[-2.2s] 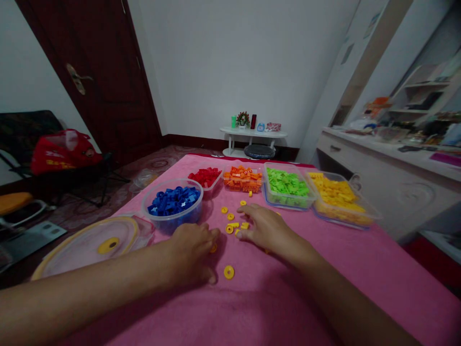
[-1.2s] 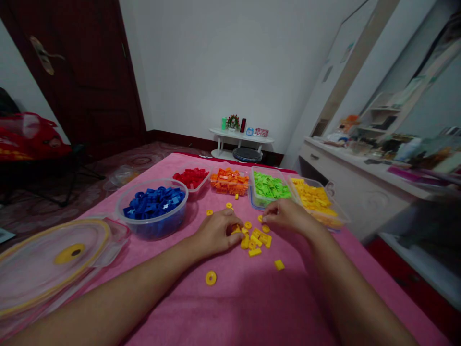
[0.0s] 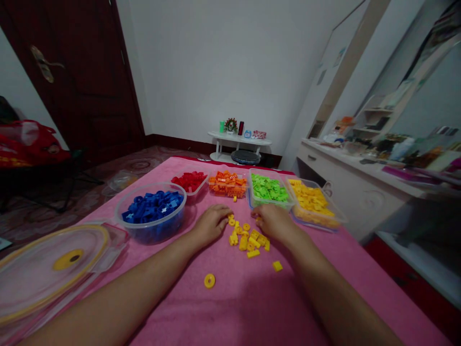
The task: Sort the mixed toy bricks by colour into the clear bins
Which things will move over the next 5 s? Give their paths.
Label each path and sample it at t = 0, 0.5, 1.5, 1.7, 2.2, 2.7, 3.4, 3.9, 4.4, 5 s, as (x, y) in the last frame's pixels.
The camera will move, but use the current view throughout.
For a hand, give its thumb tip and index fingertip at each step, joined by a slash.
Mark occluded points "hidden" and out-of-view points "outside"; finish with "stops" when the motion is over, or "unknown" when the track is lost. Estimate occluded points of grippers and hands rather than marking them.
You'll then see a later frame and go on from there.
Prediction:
left hand: (227, 220)/(236, 216) (234, 206)/(238, 201) (243, 222)/(239, 225) (245, 221)/(241, 225) (232, 224)/(226, 227) (227, 231)/(228, 229) (226, 233)/(232, 229) (237, 254)/(243, 241) (227, 219)/(231, 217) (248, 210)/(251, 196)
right hand: (261, 221)/(254, 216) (251, 214)/(248, 208) (284, 200)/(281, 198) (307, 191)/(309, 186) (259, 240)/(255, 236) (244, 233)/(240, 227) (298, 201)/(302, 193) (262, 248)/(257, 240) (244, 236)/(242, 237) unknown

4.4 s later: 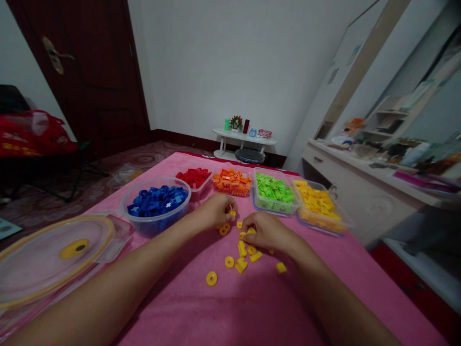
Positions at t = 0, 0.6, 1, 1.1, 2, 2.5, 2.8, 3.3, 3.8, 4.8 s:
handful of yellow rings: hidden hidden (225, 228) (225, 228) (228, 224) (237, 221) (244, 207) (259, 212) hidden hidden
handful of yellow bricks: hidden (244, 254) (244, 254) (244, 254) (244, 254) (244, 254) (244, 254) (244, 254) (244, 254) (233, 222)
left hand: (231, 217)/(235, 215) (253, 210)/(257, 196) (236, 211)/(238, 204) (236, 218)/(239, 207) (223, 231)/(227, 220) (222, 220)/(222, 221) (244, 201)/(245, 202) (255, 205)/(261, 203) (243, 216)/(246, 213) (224, 231)/(229, 217)

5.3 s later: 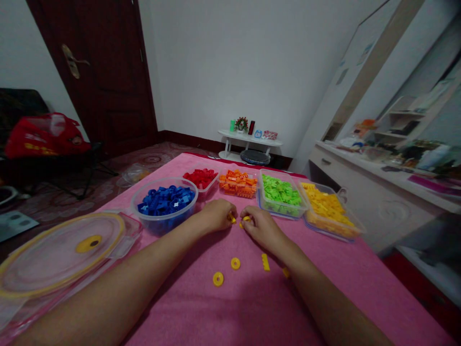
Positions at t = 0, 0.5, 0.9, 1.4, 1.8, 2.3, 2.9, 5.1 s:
yellow ring piece: (218, 279) (218, 279) (218, 279) (218, 279) (218, 279) (226, 268) hidden hidden
oblong yellow brick: (280, 250) (280, 250) (280, 250) (280, 250) (280, 250) (291, 254) (289, 225) hidden
oblong yellow brick: (265, 261) (265, 261) (265, 261) (267, 265) (256, 256) hidden hidden hidden
handful of yellow bricks: (241, 220) (249, 202) (280, 196) hidden hidden hidden hidden hidden
left hand: (230, 222)/(236, 218) (252, 200)/(255, 194) (264, 218)/(270, 205) (277, 287)/(294, 266) (255, 257)/(258, 259) (234, 288)/(244, 264) unknown
right hand: (247, 223)/(241, 221) (257, 198)/(244, 205) (284, 188)/(276, 190) (343, 188)/(336, 193) (279, 230)/(286, 230) (285, 247)/(281, 242) (283, 217)/(282, 215) (353, 171)/(339, 183)

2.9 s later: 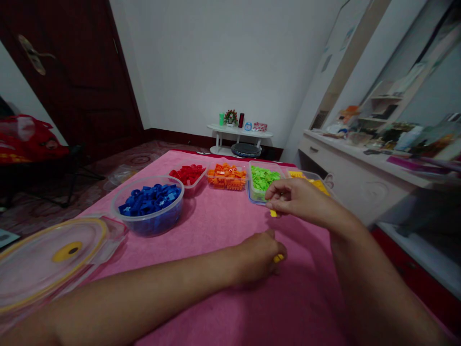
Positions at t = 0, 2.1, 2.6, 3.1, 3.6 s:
right hand: (268, 205)/(267, 203) (336, 156)/(324, 168) (315, 181)/(318, 184) (284, 169)/(286, 171) (221, 203)/(219, 203)

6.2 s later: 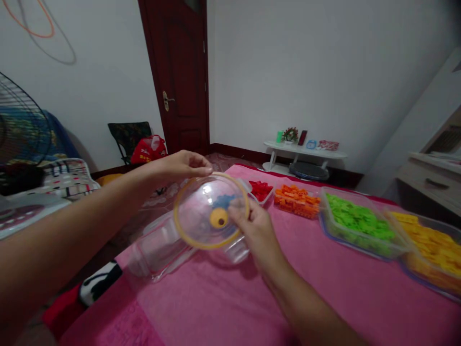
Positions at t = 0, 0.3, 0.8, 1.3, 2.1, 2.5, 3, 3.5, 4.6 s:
round lid with yellow rim: (212, 211) (242, 198) (232, 201) (232, 203) (234, 203) (233, 204) (232, 205) (232, 205) (339, 240)
round tub of blue bricks: (229, 211) (229, 211) (229, 211) (229, 211) (229, 211) (233, 217) (232, 218) (233, 217) (334, 254)
right hand: (227, 209)/(229, 206) (256, 190)/(257, 200) (252, 197)/(253, 208) (252, 197)/(259, 193) (253, 196)/(254, 197) (246, 224)/(243, 192) (246, 227)/(250, 193) (246, 227)/(251, 192) (365, 267)/(358, 222)

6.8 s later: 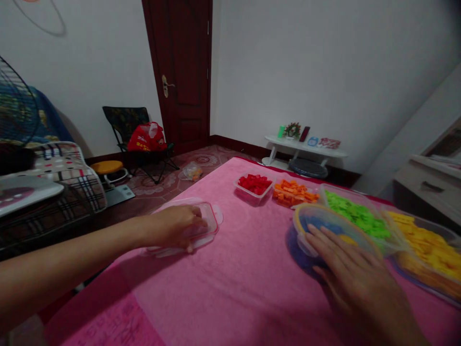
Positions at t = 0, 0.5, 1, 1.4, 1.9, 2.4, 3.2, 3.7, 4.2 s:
round lid with yellow rim: (336, 234) (387, 269) stops
round tub of blue bricks: (328, 250) (375, 283) stops
small tub of red bricks: (254, 188) (254, 188) (254, 188) (254, 188) (257, 187) (244, 187) (230, 182) stops
clear rectangular lid: hidden hidden (182, 174) (264, 174) (335, 167) (316, 180) (298, 186) (292, 189) (290, 186)

